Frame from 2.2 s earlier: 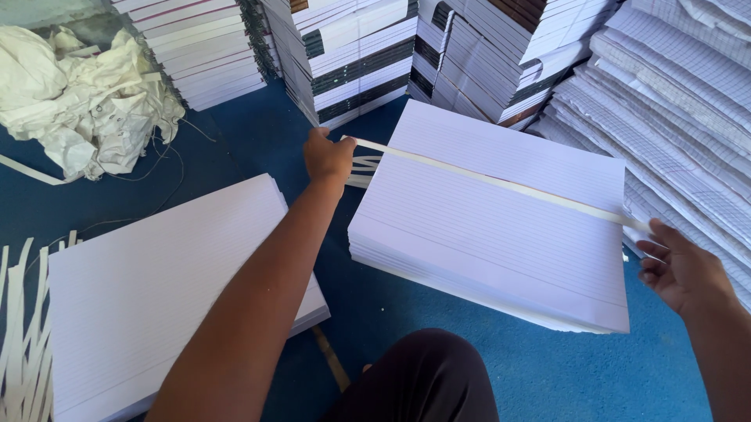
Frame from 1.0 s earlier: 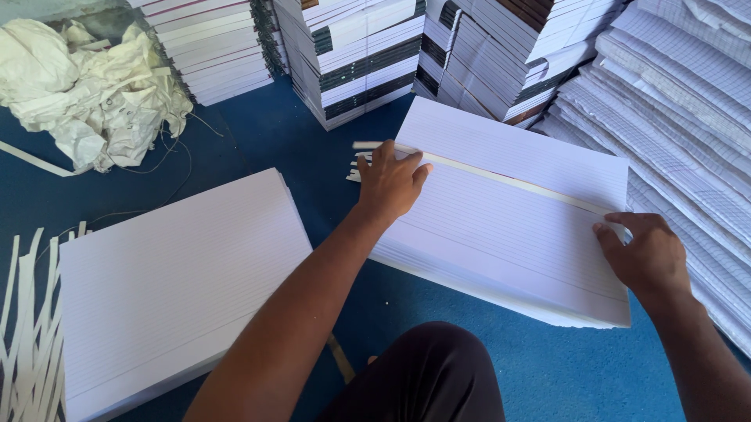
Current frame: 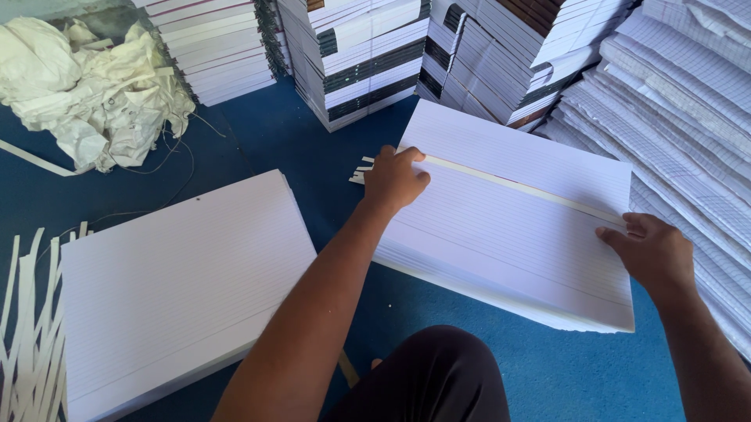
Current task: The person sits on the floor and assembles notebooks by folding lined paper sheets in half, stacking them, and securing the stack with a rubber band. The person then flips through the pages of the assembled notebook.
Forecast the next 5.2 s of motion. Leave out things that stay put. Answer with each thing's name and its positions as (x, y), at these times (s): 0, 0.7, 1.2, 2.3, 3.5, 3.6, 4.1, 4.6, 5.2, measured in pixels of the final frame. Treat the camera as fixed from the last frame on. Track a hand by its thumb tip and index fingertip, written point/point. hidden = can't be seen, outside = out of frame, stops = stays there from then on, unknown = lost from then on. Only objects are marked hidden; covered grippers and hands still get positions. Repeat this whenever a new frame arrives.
long white paper strip: (507, 183) (507, 181) (500, 184) (462, 191) stops
left hand: (427, 176)/(421, 159) (430, 181)/(423, 157) (407, 170)/(387, 136) (252, 320)/(242, 297) (267, 327)/(261, 308) (267, 329)/(262, 308) (319, 309)/(293, 281) (328, 297)/(305, 283) (306, 284)/(303, 285)
right hand: (599, 234)/(628, 222) (597, 231)/(627, 228) (609, 214)/(640, 217) (310, 266)/(330, 255) (323, 255)/(340, 272) (326, 251)/(335, 274) (335, 244)/(334, 272) (324, 245)/(335, 271) (325, 240)/(321, 267)

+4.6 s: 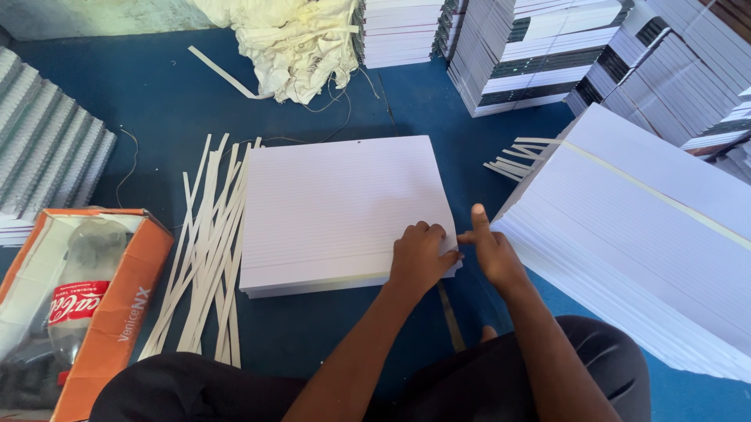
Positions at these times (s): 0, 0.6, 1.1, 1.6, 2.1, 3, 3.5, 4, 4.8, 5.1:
left hand: (462, 260)/(441, 241) (447, 241)/(438, 243) (440, 228)/(436, 240) (433, 223)/(435, 229) (435, 227)/(434, 244) (439, 213)/(438, 206) (427, 207)/(427, 195) (421, 197)/(423, 193) (370, 166)/(396, 171) (364, 164)/(389, 168)
right hand: (480, 209)/(464, 240) (485, 204)/(455, 232) (483, 206)/(452, 232) (475, 208)/(457, 230) (451, 215)/(449, 235) (452, 244)/(447, 268) (454, 241)/(458, 265) (440, 237)/(453, 255) (426, 259)/(442, 268) (439, 266)/(445, 270)

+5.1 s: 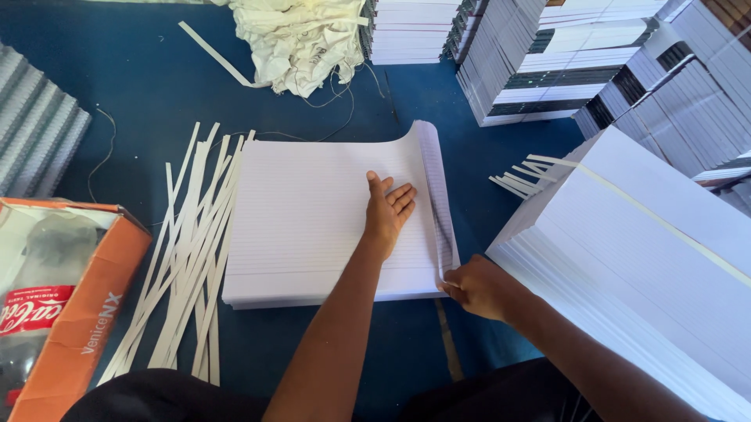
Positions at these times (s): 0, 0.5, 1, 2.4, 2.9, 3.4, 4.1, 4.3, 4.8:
left hand: (370, 175)/(393, 179) (362, 178)/(390, 177) (356, 179)/(385, 177) (396, 178)/(380, 173) (400, 182)/(380, 173) (395, 182)/(382, 170) (395, 187)/(403, 175) (399, 178)/(400, 176) (407, 185)/(402, 175)
right hand: (443, 289)/(448, 293) (432, 271)/(446, 291) (425, 287)/(439, 292) (434, 300)/(439, 294) stops

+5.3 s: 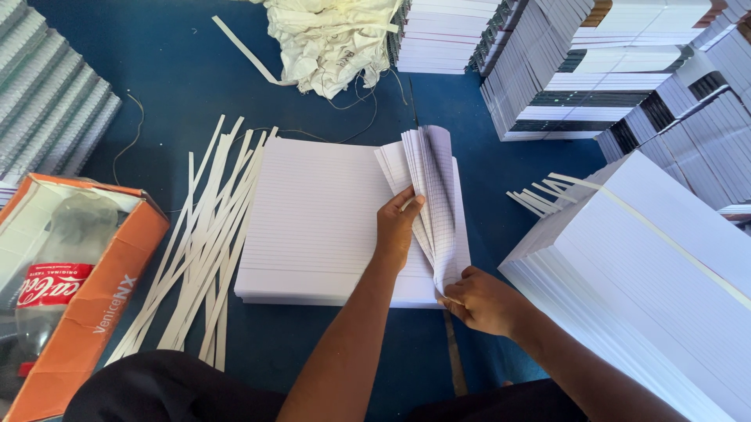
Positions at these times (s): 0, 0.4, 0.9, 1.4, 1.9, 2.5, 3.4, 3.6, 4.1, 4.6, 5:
left hand: (423, 198)/(422, 189) (411, 200)/(408, 176) (432, 196)/(418, 186) (431, 197)/(418, 184) (424, 199)/(420, 184) (418, 201)/(425, 187) (429, 201)/(426, 188) (427, 201)/(426, 189) (416, 206)/(408, 176) (421, 199)/(426, 188) (434, 200)/(426, 188)

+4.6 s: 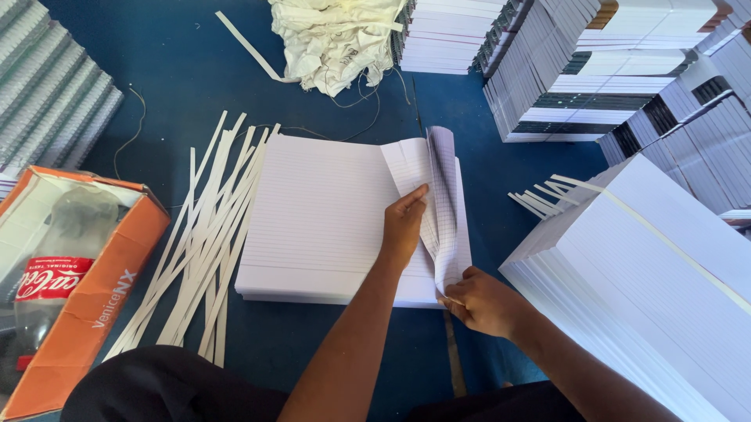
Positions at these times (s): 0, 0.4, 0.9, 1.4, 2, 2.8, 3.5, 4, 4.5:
left hand: (425, 200)/(430, 188) (439, 200)/(430, 188) (437, 201)/(429, 188) (430, 202)/(431, 188) (427, 206)/(431, 190) (437, 202)/(431, 191) (421, 207)/(421, 181) (441, 204)/(429, 189) (435, 204)/(429, 187)

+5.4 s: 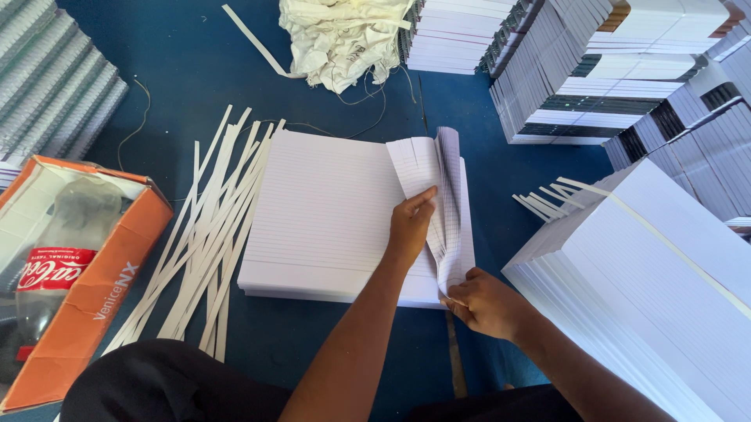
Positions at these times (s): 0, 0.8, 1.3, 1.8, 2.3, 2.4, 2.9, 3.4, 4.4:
left hand: (434, 203)/(437, 189) (443, 203)/(436, 189) (433, 211)/(426, 176) (446, 194)/(439, 191) stops

